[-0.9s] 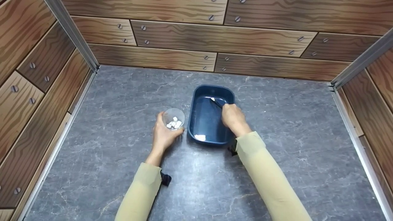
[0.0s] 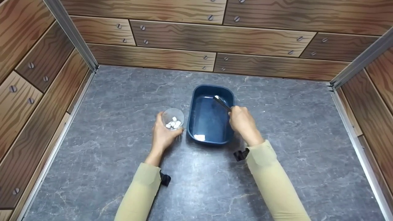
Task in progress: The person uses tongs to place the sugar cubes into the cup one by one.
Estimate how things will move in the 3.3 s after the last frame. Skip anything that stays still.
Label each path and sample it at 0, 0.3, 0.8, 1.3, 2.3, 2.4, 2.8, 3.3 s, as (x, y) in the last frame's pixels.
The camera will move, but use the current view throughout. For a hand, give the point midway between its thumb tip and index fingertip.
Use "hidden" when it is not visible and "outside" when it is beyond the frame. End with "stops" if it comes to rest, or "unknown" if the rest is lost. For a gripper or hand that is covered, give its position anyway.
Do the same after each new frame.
black tongs: (225, 106) (226, 104) (215, 107) (196, 118) (217, 114) (224, 113) (244, 113) (251, 116)
white sugar cube: (217, 97) (216, 95) (202, 96) (181, 107) hidden hidden hidden hidden
right hand: (235, 117) (236, 117) (227, 117) (210, 130) (229, 124) (235, 122) (252, 123) (259, 126)

